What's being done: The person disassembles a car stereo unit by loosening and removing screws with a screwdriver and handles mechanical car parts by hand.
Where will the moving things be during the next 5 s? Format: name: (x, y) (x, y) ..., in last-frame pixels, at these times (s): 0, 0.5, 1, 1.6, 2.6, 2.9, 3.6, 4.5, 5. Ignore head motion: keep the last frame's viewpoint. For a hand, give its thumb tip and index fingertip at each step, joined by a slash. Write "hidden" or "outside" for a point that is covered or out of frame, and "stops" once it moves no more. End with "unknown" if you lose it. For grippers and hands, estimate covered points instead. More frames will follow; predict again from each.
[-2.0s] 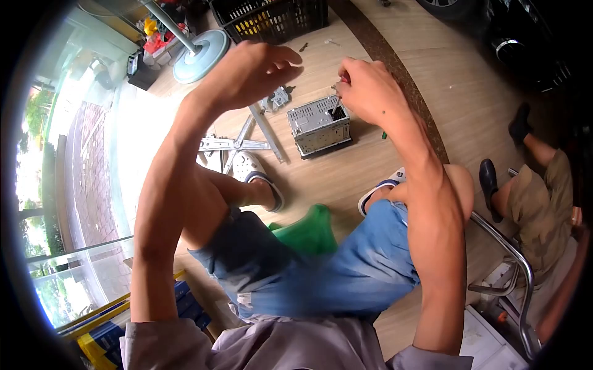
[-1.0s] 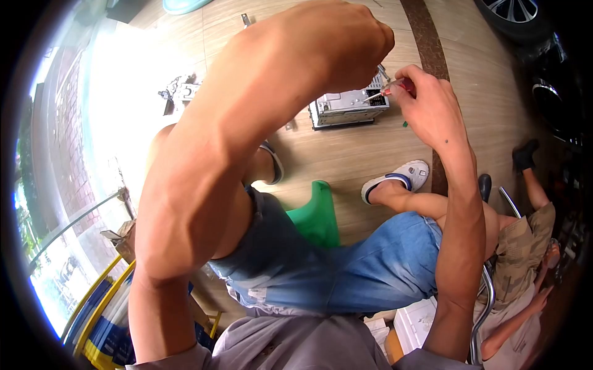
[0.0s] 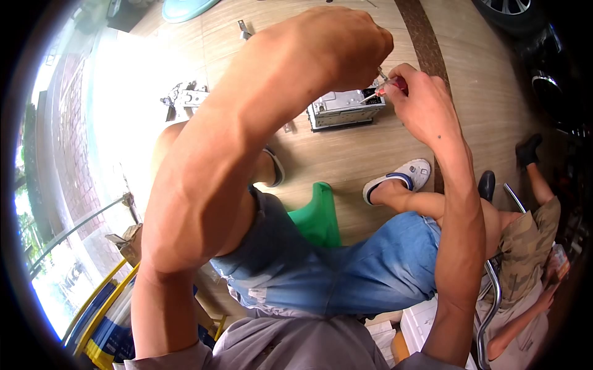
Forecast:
red-handled screwdriver: (386, 88) (385, 88) (385, 87) (385, 88) (383, 86) (384, 86) (379, 83) (369, 84) (367, 86)
left hand: (360, 55)/(359, 57) (365, 61)/(359, 62) (363, 56)/(361, 60) (369, 69)/(361, 72) (364, 57)/(358, 62) (372, 62)/(359, 62) (363, 52)/(362, 63) (334, 48)/(334, 53) (346, 53)/(346, 57)
right hand: (392, 86)/(397, 81) (391, 85)/(395, 81) (391, 84)/(394, 80) (391, 83)/(395, 80) (391, 83)/(395, 79) (390, 83)/(395, 78) (386, 76)/(389, 72) (368, 66)/(384, 72) (364, 70)/(380, 72)

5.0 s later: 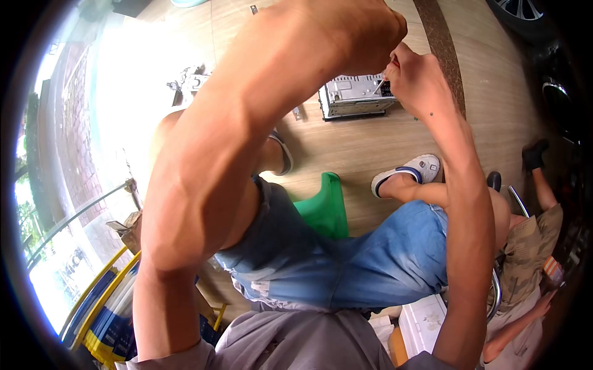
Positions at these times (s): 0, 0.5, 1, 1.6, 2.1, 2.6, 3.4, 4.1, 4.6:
silver car stereo unit: (358, 95) (358, 95) (360, 104) (366, 125) (370, 124) stops
red-handled screwdriver: (385, 77) (390, 78) (385, 86) (395, 93) (402, 98) (435, 117) (415, 148) (400, 169) (402, 163)
left hand: (373, 40)/(371, 44) (378, 40)/(378, 44) (369, 32)/(371, 37) (363, 38)/(360, 28) (343, 38)/(344, 16) (365, 50)/(358, 28) (364, 57)/(353, 36) (373, 118)/(339, 105) (355, 104)/(337, 98)
right hand: (383, 60)/(399, 63) (390, 53)/(406, 65) (382, 73)/(390, 70) (396, 108)/(407, 106) (406, 78)/(413, 79) (449, 87)/(449, 93) (403, 123)/(398, 131) (403, 124)/(396, 133) (402, 125)/(395, 135)

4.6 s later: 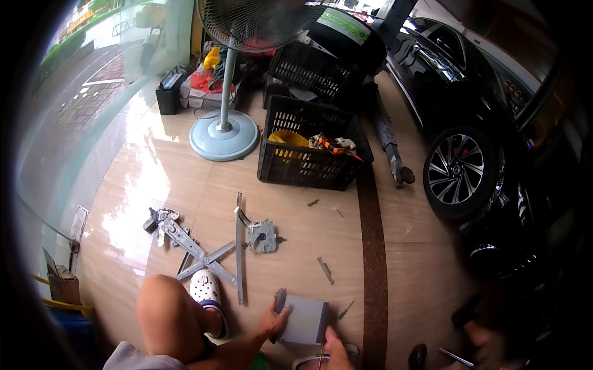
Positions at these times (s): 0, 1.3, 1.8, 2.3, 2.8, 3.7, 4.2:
silver car stereo unit: (300, 319) hidden (290, 329) stops
red-handled screwdriver: (322, 351) hidden (383, 343) (334, 333) (321, 341) (319, 338) (317, 339)
left hand: (291, 307)/(278, 298) (286, 300)/(283, 303) (292, 327)/(283, 319) (253, 351)/(258, 343) (225, 368)/(233, 360) stops
right hand: (327, 324)/(320, 331) (315, 331)/(319, 340) (380, 338)/(380, 333) (323, 328)/(332, 330) (314, 339)/(321, 337) stops

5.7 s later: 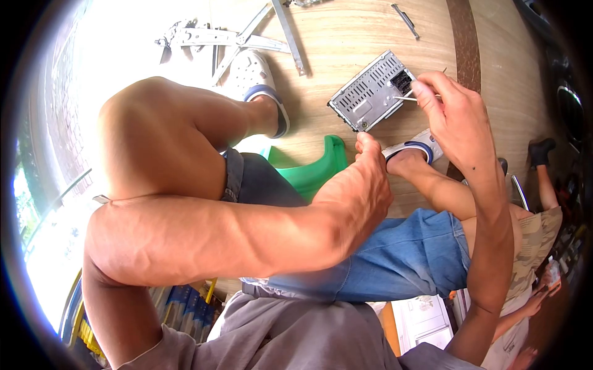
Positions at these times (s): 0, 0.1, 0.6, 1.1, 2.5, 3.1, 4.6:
left hand: (254, 181)/(260, 170) (253, 181)/(259, 170) (257, 174)/(261, 166) (342, 124)/(340, 124) (382, 100)/(393, 99) (378, 102)/(393, 95) (311, 14)/(317, 17)
right hand: (423, 92)/(423, 79) (425, 91)/(423, 77) (427, 101)/(420, 85) (425, 96)/(419, 85) (437, 100)/(433, 84) (426, 109)/(422, 84) (420, 100)/(426, 82)

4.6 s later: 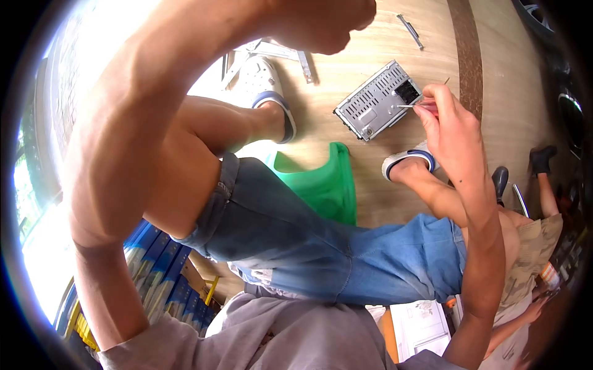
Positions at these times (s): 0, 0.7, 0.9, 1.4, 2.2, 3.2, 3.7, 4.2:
red-handled screwdriver: (421, 106) (425, 111) (425, 112) (427, 117) (420, 121) (413, 122) (416, 123) (415, 116)
left hand: (323, 29)/(327, 31) (353, 12)/(383, 14) (356, 16)/(383, 16) (357, 14)/(363, 15) (359, 13)/(364, 18) (359, 15)/(354, 20) (334, 21)/(340, 25) (266, 49)/(286, 41)
right hand: (422, 110)/(428, 93) (431, 118)/(433, 108) (430, 118)/(433, 107) (429, 119)/(434, 108) (425, 128)/(429, 117) (416, 128)/(425, 115) (398, 121)/(421, 120) (402, 111)/(416, 111)

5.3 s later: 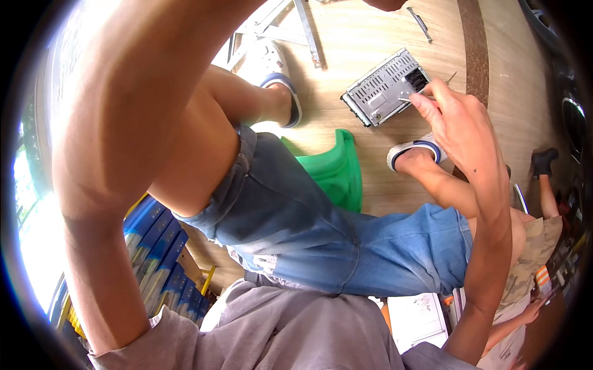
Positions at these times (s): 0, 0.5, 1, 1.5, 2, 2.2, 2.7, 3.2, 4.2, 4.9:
red-handled screwdriver: (420, 102) (422, 100) (423, 103) (421, 102) (422, 100) (424, 97) (420, 100) (422, 102) (422, 99) (452, 69)
left hand: (324, 13)/(331, 7) outside outside outside (344, 2)/(357, 2) (342, 3)/(357, 3) (351, 12)/(363, 11) outside/(387, 6) (365, 1)/(380, 8) outside
right hand: (430, 140)/(430, 103) (429, 132)/(430, 92) (431, 132)/(430, 89) (429, 118)/(424, 84) (420, 106)/(415, 77) (430, 103)/(423, 76) (424, 107)/(418, 89) (429, 123)/(426, 93) (428, 108)/(430, 93) (452, 72)/(457, 62)

